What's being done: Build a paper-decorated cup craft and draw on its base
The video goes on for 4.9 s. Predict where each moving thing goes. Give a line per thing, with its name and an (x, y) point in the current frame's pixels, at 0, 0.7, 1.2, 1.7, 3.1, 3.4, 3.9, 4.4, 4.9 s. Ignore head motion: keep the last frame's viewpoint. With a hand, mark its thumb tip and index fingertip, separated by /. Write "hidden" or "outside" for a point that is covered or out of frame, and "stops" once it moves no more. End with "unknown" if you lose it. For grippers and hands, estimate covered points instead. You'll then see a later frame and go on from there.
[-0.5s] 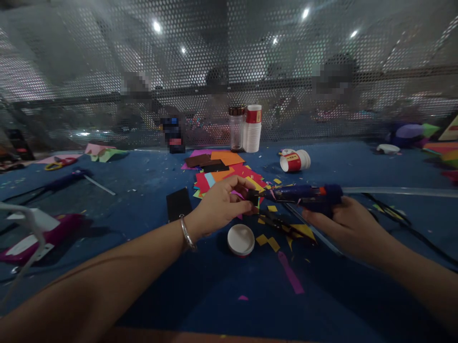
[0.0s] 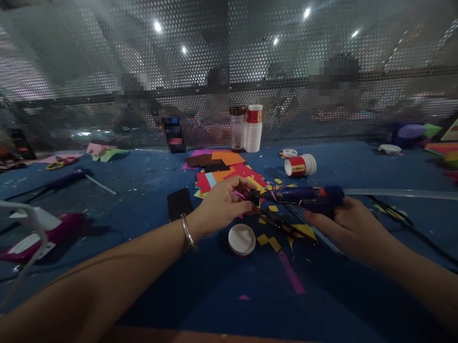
blue hot glue gun: (315, 198) (318, 194) (356, 165) hidden (326, 183) stops
small black paper square: (254, 197) (253, 190) (247, 186) (247, 188) (208, 164) (208, 165) (238, 190) (227, 179) (231, 184)
small black paper square: hidden hidden hidden hidden (206, 210) (205, 210) (251, 200) (254, 211) (249, 220)
left hand: (253, 207)/(256, 192) (253, 201)/(252, 186) (248, 194)/(244, 179) (248, 194)/(245, 180) (210, 170)/(204, 158) (211, 172)/(205, 159) (239, 199)/(239, 183) (230, 189)/(226, 173) (234, 191)/(231, 176)
right hand: (306, 210)/(326, 232) (306, 204)/(325, 223) (340, 170)/(350, 183) unknown

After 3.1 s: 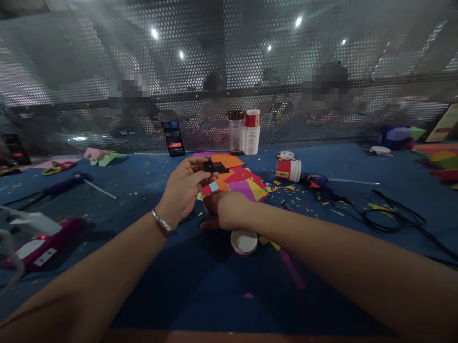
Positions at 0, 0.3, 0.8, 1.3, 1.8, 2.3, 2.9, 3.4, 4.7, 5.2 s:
small black paper square: (210, 167) (210, 168) (240, 191) (228, 181) (232, 185) (237, 190) (249, 199) (250, 199) (251, 205) (255, 205)
small black paper square: (208, 212) (207, 212) (252, 201) (255, 211) (250, 220) (250, 220) hidden hidden hidden hidden
long purple paper strip: (293, 270) (293, 270) (293, 270) (293, 270) (293, 270) (296, 278) (266, 198) (262, 200) (270, 203) (272, 203)
left hand: (211, 173)/(206, 161) (212, 174)/(207, 162) (241, 200)/(240, 185) (231, 190)/(227, 175) (235, 192)/(232, 178) (240, 198)/(237, 184) (255, 210)/(248, 191) (262, 209)/(250, 196) (263, 217)/(252, 201) (262, 206)/(253, 202)
right hand: (203, 227)/(209, 216) (206, 226)/(207, 221) (254, 200)/(264, 201) (257, 209)/(263, 210) (277, 246)/(280, 242) (291, 265)/(291, 260) (263, 192)/(269, 194) (260, 193)/(267, 193) (256, 209)/(259, 207) (259, 210)/(260, 209)

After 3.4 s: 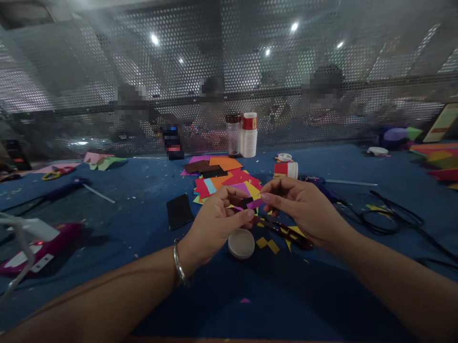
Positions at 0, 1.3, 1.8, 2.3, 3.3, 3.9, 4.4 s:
small black paper square: (246, 202) (248, 208) (251, 208) (249, 207) (249, 210) (250, 212) (252, 205)
long purple paper strip: (258, 203) (266, 206) (268, 206) (264, 203) (265, 205) (267, 207) (247, 202)
left hand: (258, 212)/(246, 199) (259, 220)/(249, 204) (258, 209)/(249, 205) (251, 202)/(246, 205) (259, 214)/(248, 206) (256, 203)/(249, 209) (257, 209)/(249, 200)
right hand: (256, 196)/(263, 196) (252, 212)/(256, 210) (255, 213)/(257, 212) (255, 210)/(256, 208) (255, 212)/(256, 214) (257, 213)/(258, 216) (255, 209)/(256, 202)

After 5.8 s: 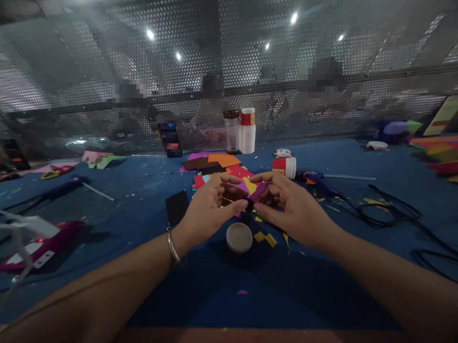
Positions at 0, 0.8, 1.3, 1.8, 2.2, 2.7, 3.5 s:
blue hot glue gun: (316, 180) (316, 180) (310, 177) (319, 169) (328, 163) (339, 140) (273, 166)
small black paper square: (250, 198) (227, 187) (231, 186) (232, 186) (233, 187) (233, 189) (236, 192)
long purple paper strip: (258, 191) (225, 174) (227, 174) (228, 174) (228, 176) (229, 177) (233, 182)
left hand: (248, 203)/(241, 185) (227, 185)/(221, 177) (229, 186)/(223, 179) (230, 186)/(224, 181) (232, 189)/(224, 185) (232, 190)/(225, 186) (234, 194)/(228, 190)
right hand: (254, 206)/(250, 187) (292, 197)/(303, 201) (308, 179)/(315, 180) unknown

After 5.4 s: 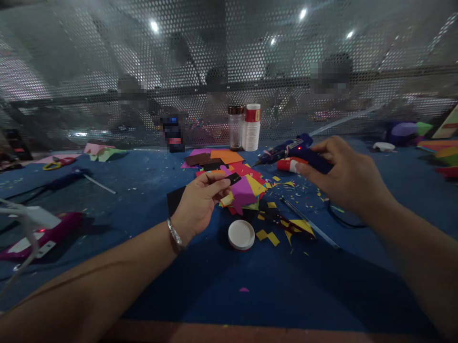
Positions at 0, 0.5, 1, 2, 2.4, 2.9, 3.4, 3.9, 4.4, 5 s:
blue hot glue gun: (296, 151) (310, 162) (321, 170) (320, 176) stops
small black paper square: (234, 178) (233, 177) (234, 178) (230, 176) (238, 182) (242, 185) (245, 187) (245, 188) stops
long purple paper strip: (226, 171) (224, 168) (225, 169) (222, 167) (228, 172) (232, 175) (234, 177) (235, 180) (237, 182) (235, 185)
purple paper strip: (238, 209) (238, 209) (238, 209) (237, 204) (245, 190) (247, 192) (247, 191) (247, 193) stops
left hand: (231, 182)/(225, 178) (230, 180)/(224, 176) (231, 181)/(224, 177) (227, 180)/(220, 172) (236, 186)/(231, 180) (241, 190)/(233, 185) (245, 192)/(236, 188) (244, 196)/(237, 193) (249, 192)/(244, 190) (248, 194)/(244, 191)

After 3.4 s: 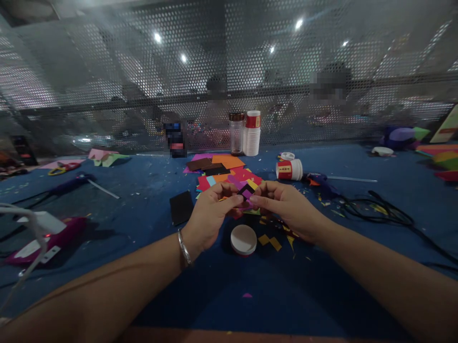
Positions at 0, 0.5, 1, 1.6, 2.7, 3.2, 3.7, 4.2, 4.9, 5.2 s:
small black paper square: (246, 191) (247, 193) (247, 194) (245, 195) (255, 203) (262, 187) (267, 175) (256, 182) (241, 199) (239, 199)
long purple paper strip: (236, 182) (237, 185) (239, 187) (237, 190) hidden (248, 187) (256, 171) (244, 177) (229, 193) (225, 192)
purple paper strip: (249, 196) (249, 198) (250, 200) (248, 201) hidden (266, 188) (273, 179) (265, 186) (249, 204) (248, 202)
white cut paper cup base: (243, 239) (243, 239) (243, 239) (243, 239) (243, 239) (243, 239) (243, 211) (236, 201) stops
left hand: (247, 197)/(237, 193) (246, 201)/(239, 198) (250, 197)/(245, 194) (249, 199)/(246, 196) (246, 212)/(255, 211) (240, 216)/(234, 219) (241, 205)/(236, 205) (243, 209)/(243, 194) (250, 208)/(250, 200) (248, 207)/(248, 198)
right hand: (246, 200)/(255, 201) (246, 201)/(254, 202) (248, 203)/(254, 203) (246, 205)/(251, 205) (253, 200)/(265, 211) (266, 184)/(279, 194) (270, 178)/(281, 186) (263, 185)/(266, 192) (257, 206)/(242, 203) (257, 208)/(242, 201)

